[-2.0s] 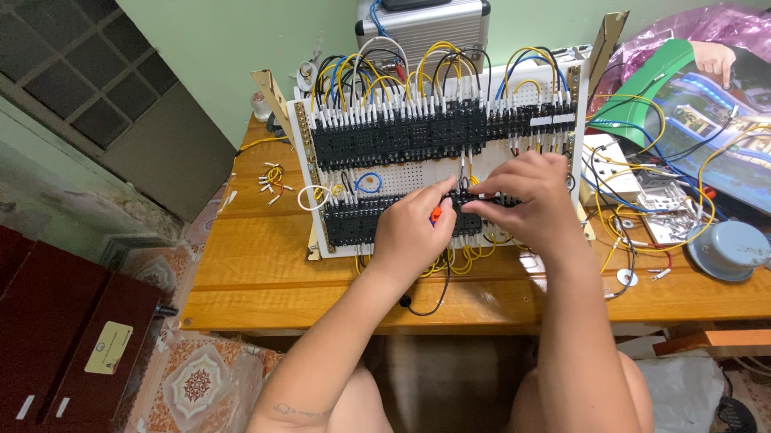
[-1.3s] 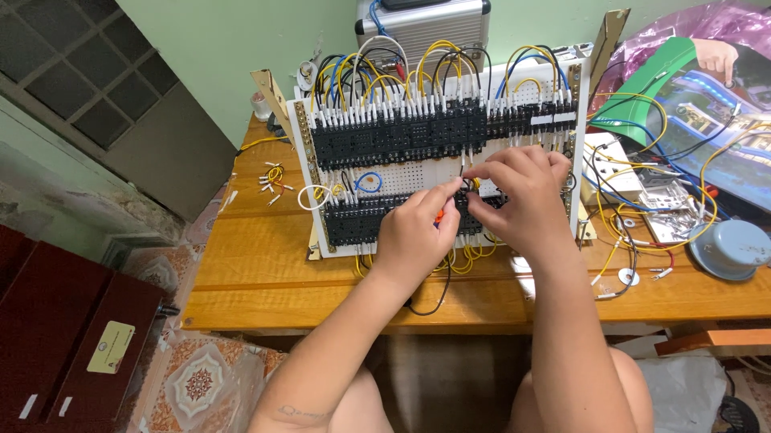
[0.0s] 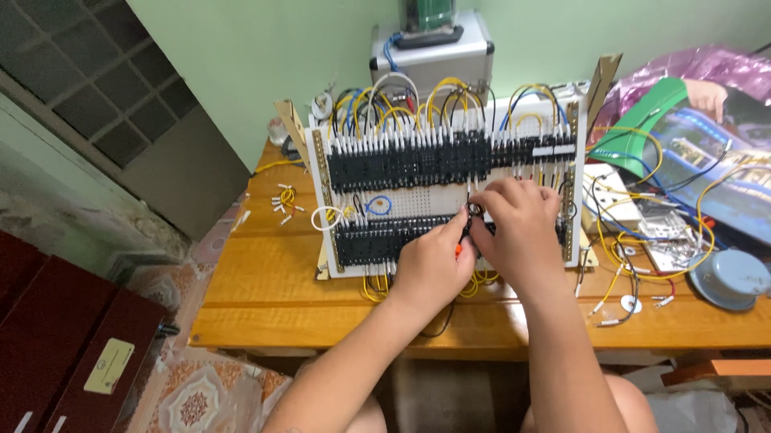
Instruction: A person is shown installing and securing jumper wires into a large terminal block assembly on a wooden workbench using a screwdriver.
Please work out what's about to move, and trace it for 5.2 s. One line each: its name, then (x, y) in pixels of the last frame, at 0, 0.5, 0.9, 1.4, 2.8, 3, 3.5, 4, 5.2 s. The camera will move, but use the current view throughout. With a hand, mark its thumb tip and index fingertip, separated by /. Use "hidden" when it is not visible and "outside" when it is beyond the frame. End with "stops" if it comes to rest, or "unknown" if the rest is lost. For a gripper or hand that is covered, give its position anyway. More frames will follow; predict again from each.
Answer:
orange and blue screwdriver: (458, 250) (456, 249) (453, 248) (453, 248) (432, 245) (417, 238) (447, 238) (456, 237) (483, 259)
left hand: (465, 243)/(467, 210) (464, 243)/(459, 202) (462, 242)/(457, 204) (465, 244)/(458, 208) (446, 250)/(451, 197) (426, 247)/(429, 178) (447, 244)/(442, 206) (456, 253)/(455, 229) (486, 285)/(512, 252)
right hand: (479, 219)/(474, 202) (469, 219)/(472, 206) (467, 216)/(462, 202) (466, 213)/(458, 201) (467, 208)/(466, 203) (469, 207)/(467, 202) (479, 206)/(485, 188) (484, 213)/(481, 200) (471, 205)/(475, 210)

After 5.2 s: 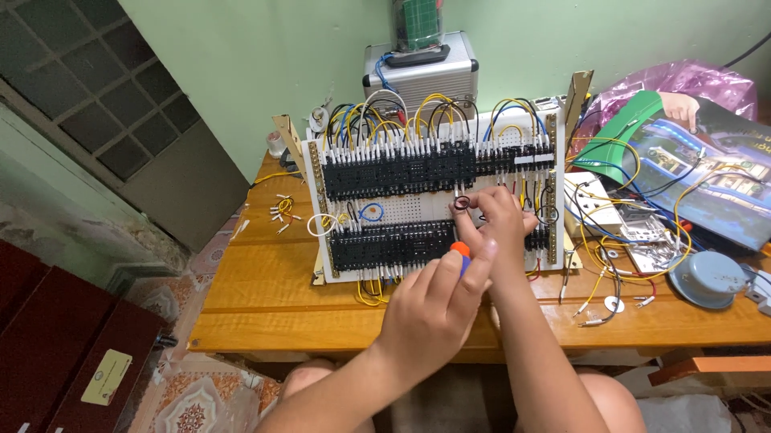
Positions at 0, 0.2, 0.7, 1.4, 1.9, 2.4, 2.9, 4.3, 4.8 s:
orange and blue screwdriver: (461, 256) (416, 263) (429, 248) (423, 223) (419, 222) (407, 261) (409, 263) (424, 228) (422, 224)
short black jumper wire: (461, 203) (456, 210) (460, 222) (455, 206) (456, 202) (453, 201) (449, 199) (453, 204) (455, 207)
left hand: (465, 280)/(486, 249) (434, 285)/(444, 259) (457, 229)/(465, 219) (451, 206)/(458, 187) (451, 206)/(458, 213) (448, 208)/(458, 196) (448, 208)/(455, 206) (453, 213)/(458, 207) (451, 208)/(457, 217)
right hand: (456, 209)/(461, 214) (465, 227)/(470, 233) (483, 257)/(481, 258) (452, 232)/(460, 237) (466, 200)/(468, 201) (458, 214)/(455, 213) (458, 201)/(452, 190) (452, 213)/(452, 194) (459, 229)/(456, 191)

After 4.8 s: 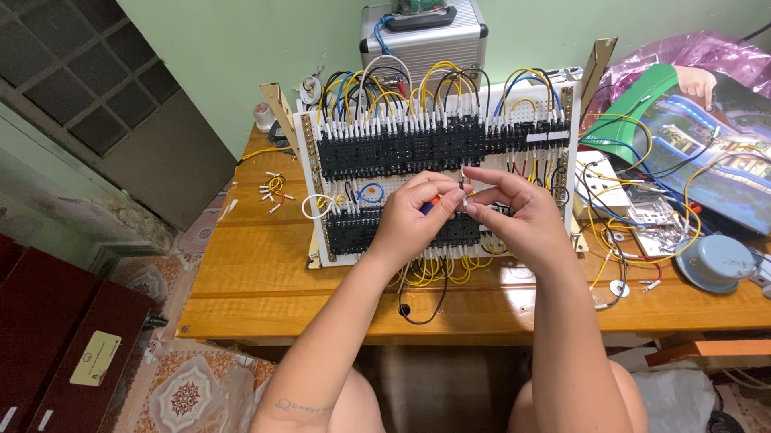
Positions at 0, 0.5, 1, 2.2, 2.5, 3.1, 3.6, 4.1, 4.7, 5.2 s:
orange and blue screwdriver: (428, 207) (427, 210) (429, 208) (431, 236) (425, 235) (428, 260) (418, 269) (425, 203) (432, 233) (438, 223)
short black jumper wire: (464, 189) (469, 185) (492, 182) (472, 209) (463, 202) (445, 186) (473, 178) (460, 189) (465, 193) (469, 180)
left hand: (461, 189)/(466, 200) (461, 192)/(468, 187) (465, 196)/(472, 195) (461, 213)/(469, 202) (457, 208)/(465, 195) (455, 187)/(460, 195) (460, 207)/(462, 205) (444, 192)/(450, 191) (458, 212)/(461, 206) (465, 213)/(469, 207)
right hand: (468, 213)/(466, 171) (477, 188)/(478, 176) (521, 166)/(520, 171) (457, 193)/(472, 170) (472, 222)/(463, 202) (474, 192)/(461, 198) (476, 183)/(467, 184) (459, 210)/(454, 209) (470, 201)/(454, 189) (469, 191)/(462, 199)

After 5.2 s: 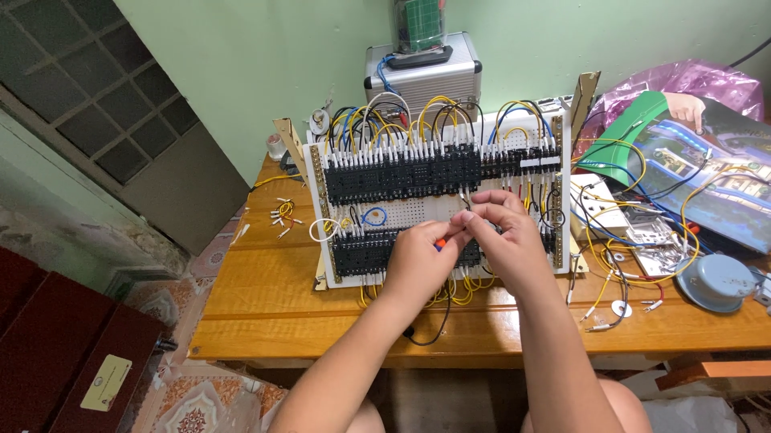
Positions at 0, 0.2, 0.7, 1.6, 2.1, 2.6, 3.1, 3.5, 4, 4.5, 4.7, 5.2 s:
orange and blue screwdriver: (438, 245) (434, 240) (431, 240) (427, 242) (422, 281) (429, 239) (435, 252) (420, 276) (403, 303) (424, 280) (422, 248) (431, 240)
short black jumper wire: (466, 204) (467, 206) (460, 223) (463, 220) (465, 206) (461, 215) (467, 206) (466, 202) (471, 201) (463, 203) (469, 206) (471, 215)
left hand: (463, 236)/(467, 230) (462, 230)/(463, 225) (450, 229)/(449, 225) (460, 229)/(460, 221) (443, 213)/(449, 210) (452, 220)/(456, 225) (461, 230)/(467, 246) (468, 271)/(466, 288) (441, 256)/(450, 268) (443, 207)/(458, 216) (442, 227)/(449, 233) (460, 219)/(469, 214)
right hand: (467, 215)/(460, 222) (470, 217)/(461, 226) (464, 232)/(464, 231) (467, 237)/(463, 235) (462, 220)/(461, 216) (466, 205)/(459, 208) (466, 209)/(462, 211) (473, 200)/(467, 202) (477, 199)/(466, 212) (477, 208)/(465, 219) (474, 214)/(467, 223) (483, 214)/(483, 214)

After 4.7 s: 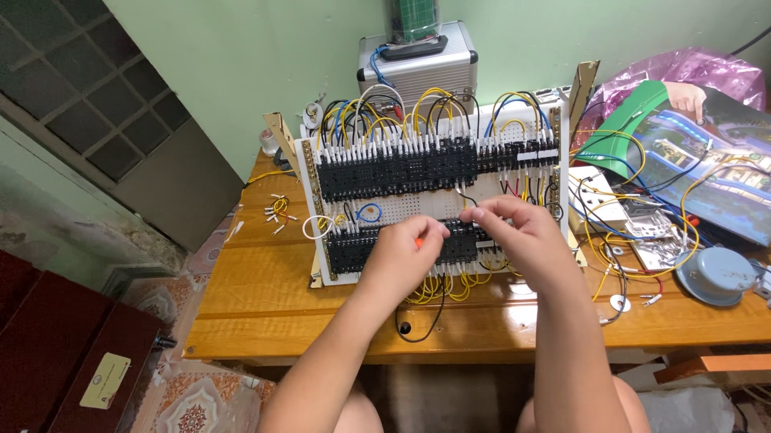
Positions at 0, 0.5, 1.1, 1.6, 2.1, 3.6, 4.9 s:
orange and blue screwdriver: (418, 244) (426, 236) (426, 226) (413, 270) (410, 271) (416, 273) (417, 271)
left hand: (438, 222)/(445, 228) (456, 214)/(466, 209) (458, 213)/(462, 201) (451, 209)/(453, 204) (441, 201)/(452, 201) (455, 220)/(454, 199) (457, 220)/(455, 200)
right hand: (470, 208)/(463, 218) (480, 209)/(479, 209) (471, 230)/(464, 225) (468, 206)/(467, 202) (455, 201)/(455, 196) (460, 235)/(457, 204) (468, 223)/(485, 202)

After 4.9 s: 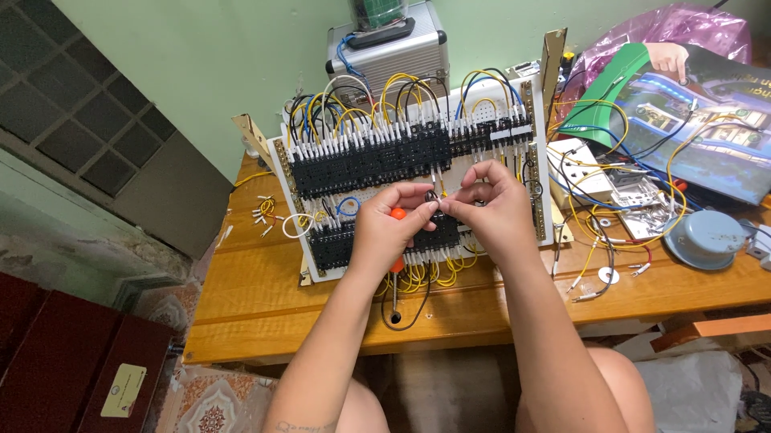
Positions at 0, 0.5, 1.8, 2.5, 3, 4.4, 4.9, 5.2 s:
orange and blue screwdriver: (398, 261) (399, 264) (411, 221) (408, 223) (403, 221) (403, 224) (399, 270) (396, 272)
left hand: (433, 207)/(430, 186) (437, 206)/(434, 189) (433, 212)/(435, 192) (432, 205)/(432, 196) (431, 204)/(430, 199) (429, 201)/(431, 202) (423, 208)/(429, 196) (426, 203)/(435, 201)
right hand: (444, 208)/(460, 185) (445, 218)/(436, 195) (434, 212)/(433, 196) (438, 203)/(435, 190) (446, 192)/(441, 181) (440, 209)/(420, 182) (431, 205)/(428, 186) (429, 209)/(430, 188)

